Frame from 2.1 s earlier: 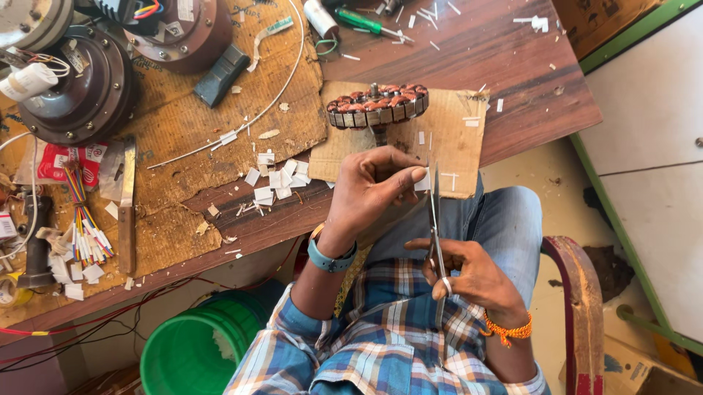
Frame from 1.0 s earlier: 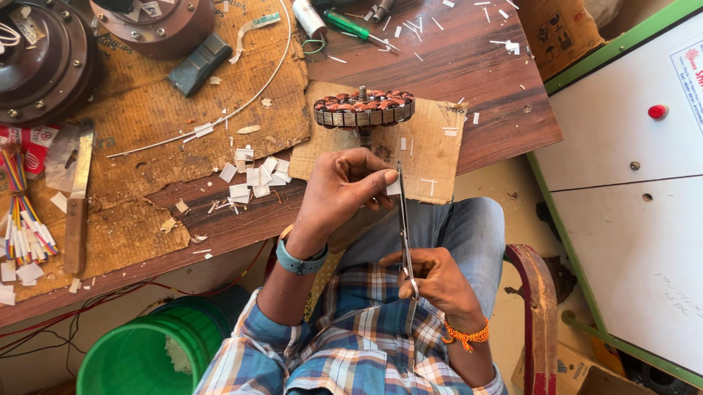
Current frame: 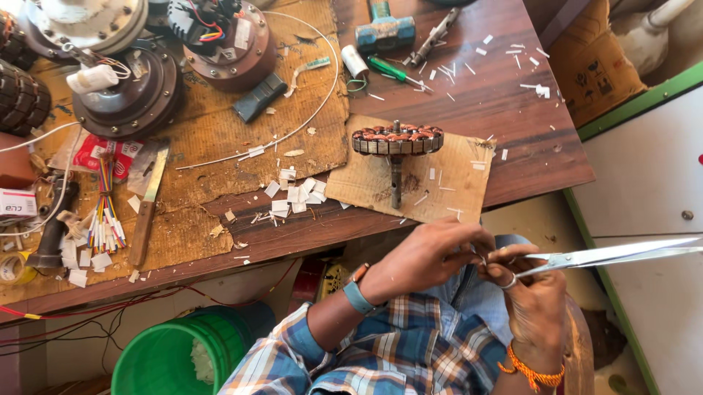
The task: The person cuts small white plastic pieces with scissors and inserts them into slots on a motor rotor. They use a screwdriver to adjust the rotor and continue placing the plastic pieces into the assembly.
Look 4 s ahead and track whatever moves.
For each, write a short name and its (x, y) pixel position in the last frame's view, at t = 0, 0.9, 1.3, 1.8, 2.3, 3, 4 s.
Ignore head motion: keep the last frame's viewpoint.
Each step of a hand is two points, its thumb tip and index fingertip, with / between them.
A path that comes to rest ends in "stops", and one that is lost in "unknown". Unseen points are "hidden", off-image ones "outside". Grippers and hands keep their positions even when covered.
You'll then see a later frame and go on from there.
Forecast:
steel scissors: (573, 259) (557, 280) (574, 275) (481, 245) (428, 254) (428, 240) (488, 223)
small white plastic piece: hidden hidden (486, 251) (439, 227) (420, 201) (413, 201) (433, 190)
left hand: (478, 261)/(492, 243) (477, 274)/(496, 268) (477, 267)/(485, 251) (438, 222)/(445, 209) (417, 193)/(418, 191) (411, 192)/(412, 191) (425, 193)/(422, 185)
right hand: (489, 266)/(499, 251) (482, 262)/(501, 259) (490, 258)/(510, 252) (460, 267)/(459, 233) (420, 320)/(404, 267) (422, 312)/(408, 266) (441, 284)/(444, 248)

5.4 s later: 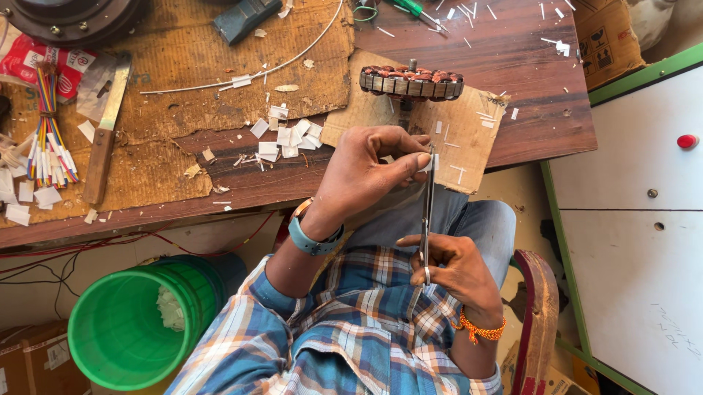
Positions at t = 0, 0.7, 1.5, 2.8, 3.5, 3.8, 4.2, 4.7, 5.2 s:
steel scissors: (428, 213) (428, 214) (524, 173) (506, 107) stops
small white plastic piece: (428, 163) (429, 158) (440, 147) (467, 182) hidden hidden hidden (449, 161) hidden
left hand: (421, 158)/(423, 160) (424, 155)/(425, 158) (427, 149)/(439, 131) (460, 175)/(466, 170) (431, 175)/(433, 168) (428, 169)/(427, 165) (427, 162)/(421, 155) (444, 162)/(448, 148) (431, 155)/(435, 144)
right hand: (411, 281)/(403, 245) (411, 279)/(403, 240) (510, 221)/(516, 189) (471, 178)/(481, 169) (436, 175)/(451, 171) (430, 170)/(444, 165) (441, 156)/(444, 147) (453, 160)/(458, 153) (442, 153)/(447, 145)

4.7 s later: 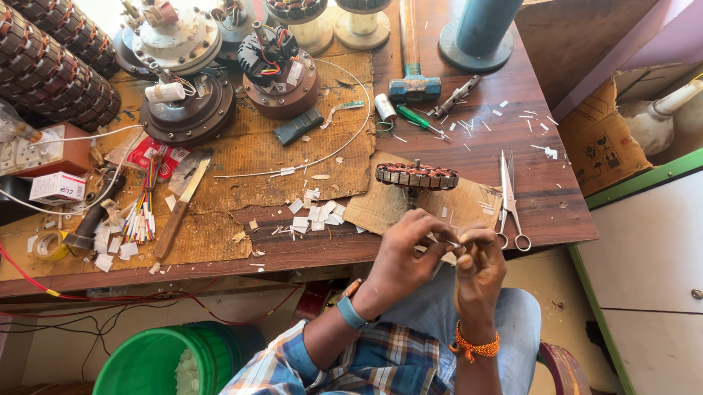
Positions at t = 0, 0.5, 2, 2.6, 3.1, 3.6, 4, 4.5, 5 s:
copper-wound motor rotor with shaft: (416, 178) (416, 178) (416, 178) (416, 178) (416, 178) (417, 178) (427, 187) (430, 200) (423, 202)
small white plastic piece: (456, 246) hidden hidden (454, 281) (455, 291) (488, 273) (465, 212) (447, 206) (438, 199)
left hand: (451, 247)/(453, 234) (439, 240)/(442, 230) (435, 258)/(432, 251) (447, 294)/(457, 274) (444, 295)/(450, 278) (419, 189)/(438, 147) (431, 204)/(443, 163) (439, 218)/(451, 177) (439, 213)/(445, 179)
right hand: (460, 246)/(466, 240) (451, 239)/(456, 232) (445, 252)/(447, 250) (461, 278)/(459, 274) (464, 291)/(455, 287) (493, 275)/(494, 269) (471, 213)/(479, 208) (456, 204)/(457, 200) (448, 203)/(446, 194)

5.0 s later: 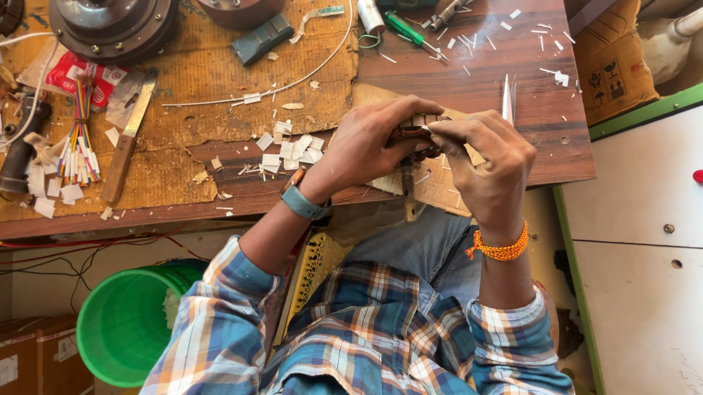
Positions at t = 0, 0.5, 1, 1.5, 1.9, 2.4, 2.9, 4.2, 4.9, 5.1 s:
copper-wound motor rotor with shaft: (409, 132) (418, 136) (416, 134) (418, 134) (419, 129) (417, 134) (421, 136) (436, 136) (454, 140) (455, 140)
small white plastic piece: (426, 128) (442, 142) (435, 144) (429, 140) (431, 136) (445, 137) (438, 146) (448, 145) (456, 151) (458, 151)
left hand: (427, 145)/(437, 104) (430, 149)/(435, 122) (429, 143)/(436, 121) (424, 142)/(428, 119) (424, 142)/(430, 118) (423, 146)/(428, 123) (426, 150)/(427, 125) (434, 152)/(434, 127) (446, 155)/(437, 142) (450, 156)/(441, 142)
right hand: (438, 134)/(436, 122) (450, 147)/(458, 142) (441, 152)/(447, 142) (454, 138)/(462, 128) (436, 140)/(444, 135) (453, 141)/(462, 135) (445, 144)/(446, 141) (449, 144)/(463, 147) (472, 157)/(468, 153) (473, 155)/(470, 149)

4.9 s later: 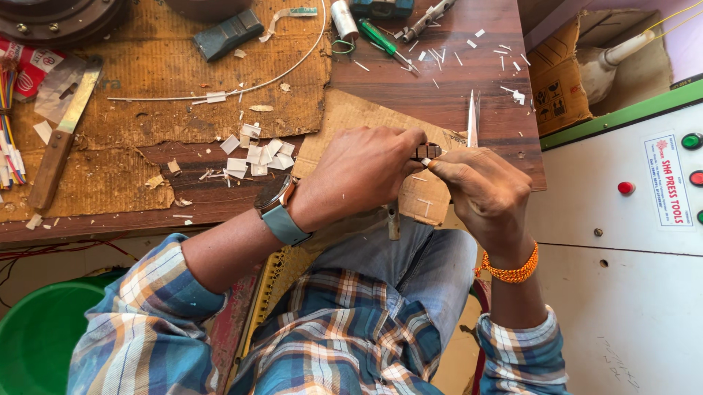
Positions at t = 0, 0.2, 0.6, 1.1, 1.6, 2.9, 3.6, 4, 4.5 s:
copper-wound motor rotor with shaft: (423, 151) (425, 152) (433, 154) (434, 149) (404, 165) (375, 176) (382, 183) (374, 169) (372, 160)
small white plastic piece: (426, 162) (428, 163) (433, 164) (431, 158) (406, 171) hidden hidden hidden hidden
left hand: (416, 165)/(407, 153) (420, 167)/(410, 153) (418, 168)/(411, 155) (418, 163)/(410, 147) (396, 179)/(410, 146) (373, 190)/(364, 160) (382, 203)/(378, 172) (368, 190)/(366, 147) (365, 177)/(372, 139)
right hand: (440, 169)/(437, 165) (441, 167)/(440, 161) (451, 176)/(442, 164) (442, 171)/(436, 158) (404, 175)/(426, 150) (377, 185)/(403, 147) (383, 193)/(407, 156) (386, 177)/(402, 139) (380, 164)/(398, 141)

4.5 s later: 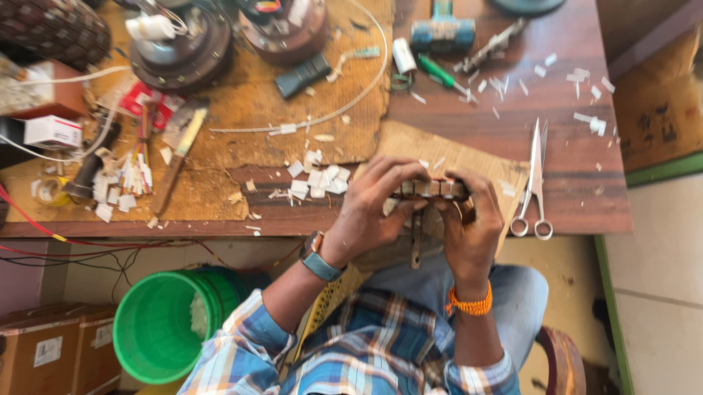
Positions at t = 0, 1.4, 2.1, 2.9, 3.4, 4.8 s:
copper-wound motor rotor with shaft: (424, 189) (441, 143) stops
small white plastic piece: hidden hidden hidden (274, 238) (384, 258) (419, 267)
left hand: (416, 206)/(422, 169) (315, 110)/(311, 96) (283, 130)/(281, 118) (275, 251)/(275, 228) (378, 268)/(386, 222) (422, 266)/(424, 257)
right hand: (432, 193)/(452, 172) (518, 198)/(529, 184) (530, 206)/(531, 194) (522, 192)/(526, 186) (399, 258)/(390, 248) (522, 239)/(551, 217)

